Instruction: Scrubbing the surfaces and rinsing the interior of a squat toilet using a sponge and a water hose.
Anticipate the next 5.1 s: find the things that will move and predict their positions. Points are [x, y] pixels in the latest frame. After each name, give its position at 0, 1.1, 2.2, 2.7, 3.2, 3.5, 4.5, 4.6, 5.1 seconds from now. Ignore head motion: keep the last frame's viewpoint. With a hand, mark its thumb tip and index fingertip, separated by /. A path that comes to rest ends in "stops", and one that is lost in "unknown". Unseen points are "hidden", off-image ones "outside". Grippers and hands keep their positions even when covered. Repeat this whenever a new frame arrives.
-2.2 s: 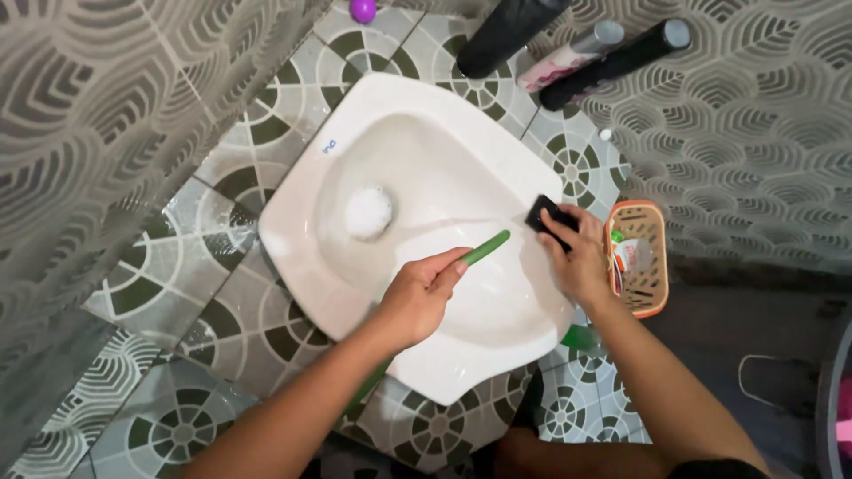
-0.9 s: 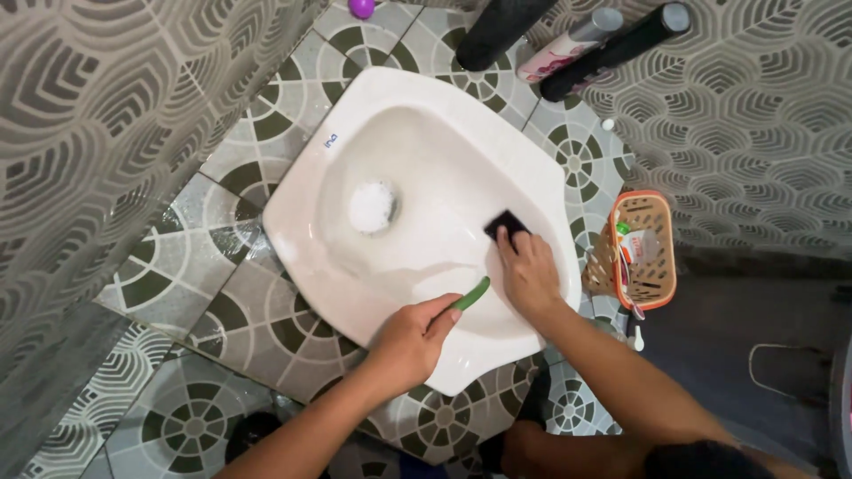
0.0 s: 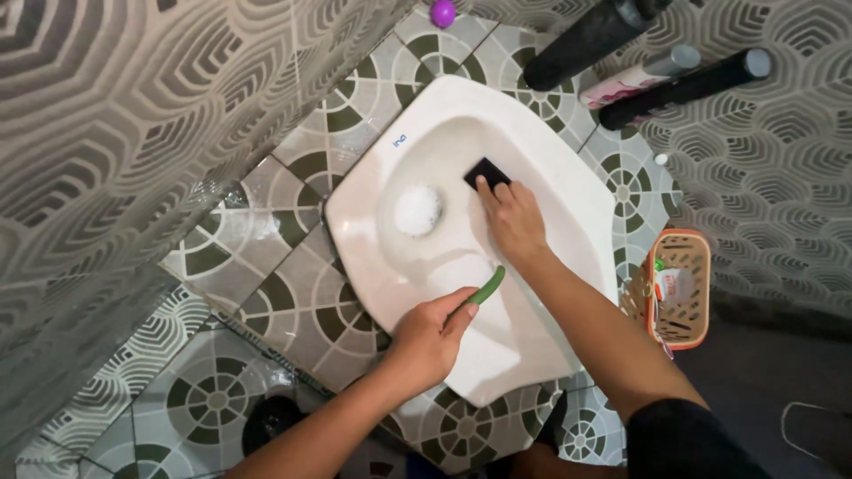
green water hose: [487, 289] [449, 257] [453, 248] [451, 247] [444, 247] [439, 240] [445, 256] stops
black scouring sponge: [487, 180] [462, 180] [478, 161] [483, 156] [474, 150] [438, 174] [494, 197] [474, 183] [458, 185]
left hand: [474, 309]/[476, 296] [440, 282]/[441, 266] [444, 278]/[444, 259] [442, 279]/[442, 261] [437, 279]/[437, 260] [435, 276]/[435, 254] [441, 289]/[440, 269] stops
right hand: [491, 209]/[481, 179] [468, 206]/[456, 180] [486, 187]/[462, 167] [498, 183]/[467, 166] [488, 180]/[458, 163] [455, 195]/[432, 181] [504, 227]/[489, 197] [491, 218]/[472, 186] [471, 221]/[456, 187]

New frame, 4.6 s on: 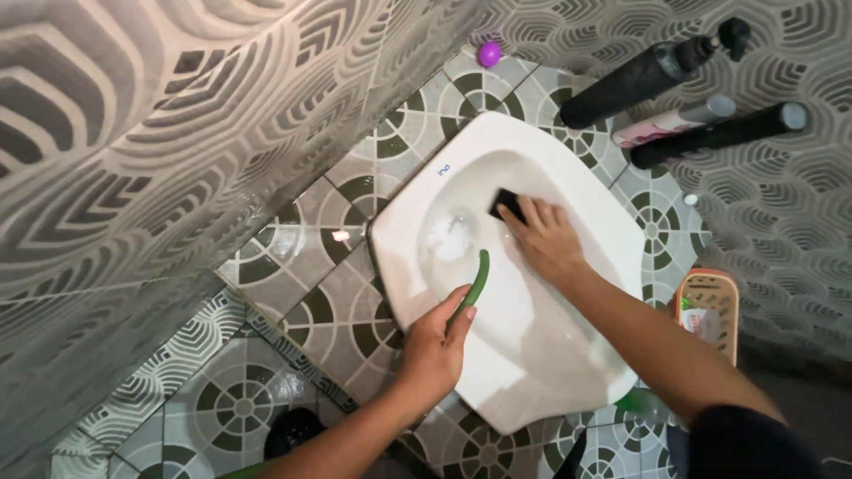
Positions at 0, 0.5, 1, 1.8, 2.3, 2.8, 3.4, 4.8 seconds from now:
green water hose: [479, 278] [483, 274] [482, 271] [424, 258] [427, 255] [425, 254] [435, 263] [455, 242]
black scouring sponge: [507, 206] [491, 207] [531, 247] [415, 243] [440, 210] [424, 224] [435, 202] [458, 182]
left hand: [473, 313]/[473, 291] [476, 308]/[477, 288] [474, 306]/[472, 283] [416, 302]/[414, 274] [416, 300]/[414, 271] [417, 296]/[414, 270] [426, 305]/[427, 280] [434, 286]/[440, 258]
right hand: [521, 242]/[505, 209] [501, 243]/[489, 209] [524, 265]/[528, 232] [428, 240]/[422, 252] [458, 213]/[434, 196] [460, 211]/[415, 212] [467, 171]/[417, 177] [451, 168]/[433, 174]

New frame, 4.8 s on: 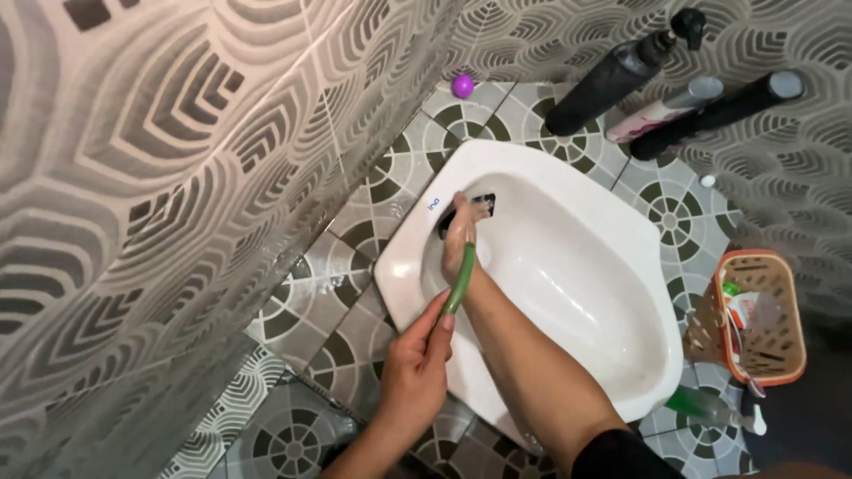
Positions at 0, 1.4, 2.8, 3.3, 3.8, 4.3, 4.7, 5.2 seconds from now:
green water hose: [463, 275] [450, 273] [432, 294] [421, 299] [414, 294] [432, 297] stops
black scouring sponge: [471, 210] [431, 243] [432, 275] [447, 305] [436, 303] [459, 316] [456, 320] [459, 311]
left hand: [449, 322]/[452, 293] [440, 322]/[441, 292] [424, 333]/[427, 310] [414, 334]/[418, 310] [410, 329]/[412, 306] [427, 332]/[427, 311] stops
right hand: [461, 200]/[446, 207] [429, 248]/[443, 228] [443, 283]/[430, 264] [454, 304]/[441, 278] [446, 323]/[435, 293] [468, 326]/[446, 295] stops

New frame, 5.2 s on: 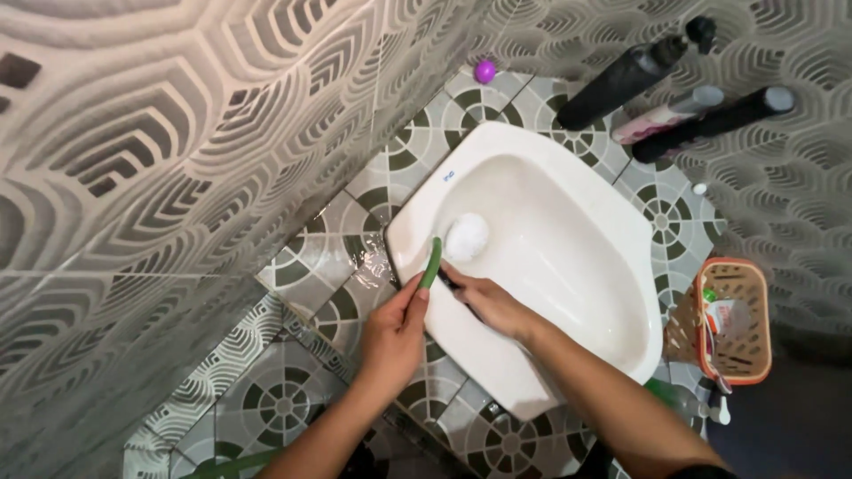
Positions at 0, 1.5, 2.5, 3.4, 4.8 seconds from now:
green water hose: [431, 265] [460, 281] [466, 288] [461, 286] [455, 284]
black scouring sponge: [451, 283] [493, 255] [471, 271] [483, 262] [454, 264]
left hand: [424, 294]/[425, 276] [454, 309]/[454, 295] [453, 311]/[456, 302] [448, 309]/[451, 299] [443, 306]/[447, 298]
right hand: [460, 298]/[440, 271] [495, 276]/[487, 254] [482, 282]/[478, 265] [494, 277]/[486, 256] [456, 272]/[461, 273]

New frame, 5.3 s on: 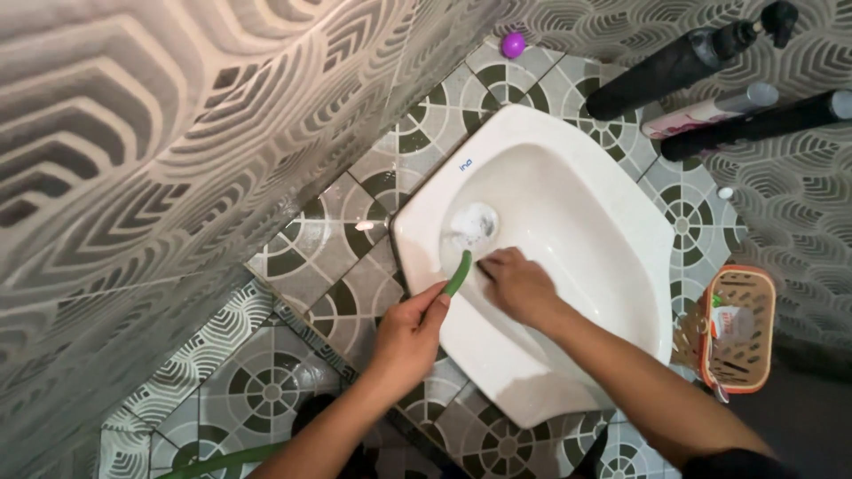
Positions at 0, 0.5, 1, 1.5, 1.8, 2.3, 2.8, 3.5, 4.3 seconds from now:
green water hose: [458, 274] [466, 275] [477, 279] [484, 283] [490, 283] [487, 280] [489, 281] [486, 272] [490, 272]
black scouring sponge: [485, 269] [498, 239] [510, 223] [527, 208] [534, 228] [494, 202] [504, 201] [496, 200] [489, 200]
left hand: [446, 300]/[449, 287] [453, 301]/[456, 288] [466, 301]/[472, 290] [473, 308]/[480, 296] [480, 307]/[485, 296] [479, 303]/[485, 292] [481, 304]/[485, 294] [476, 298]/[477, 283] [480, 300]/[482, 286]
right hand: [482, 284]/[478, 267] [516, 264]/[502, 239] [513, 263]/[499, 239] [526, 242]/[513, 221] [537, 259]/[520, 234] [515, 228]/[496, 215] [523, 225]/[503, 209] [521, 222]/[507, 208] [515, 221]/[497, 204]

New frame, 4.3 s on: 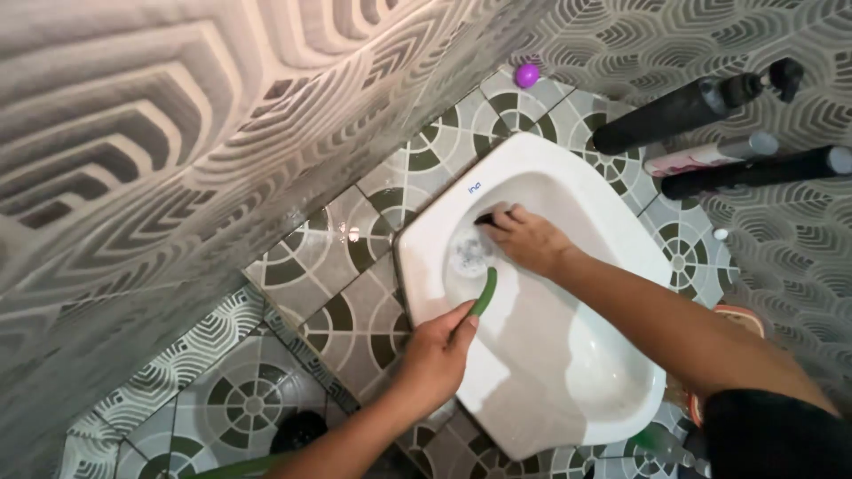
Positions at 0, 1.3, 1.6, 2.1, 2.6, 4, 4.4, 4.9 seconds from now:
green water hose: [486, 293] [516, 296] [514, 299] [496, 307] [489, 305] [482, 260] [500, 291] [509, 300]
black scouring sponge: [487, 220] [509, 244] [506, 229] [516, 254] [477, 295] [491, 189] [547, 277] [532, 237]
left hand: [475, 320]/[477, 306] [502, 324]/[505, 305] [501, 330]/[505, 312] [486, 334]/[491, 317] [479, 335]/[482, 316] [465, 297]/[469, 272] [489, 324]/[492, 303] [496, 331]/[498, 312]
right hand: [512, 242]/[495, 224] [513, 264]/[503, 248] [520, 252]/[498, 236] [507, 286]/[499, 263] [485, 310]/[478, 289] [487, 194]/[475, 205] [535, 302]/[546, 277] [528, 276]/[523, 245]

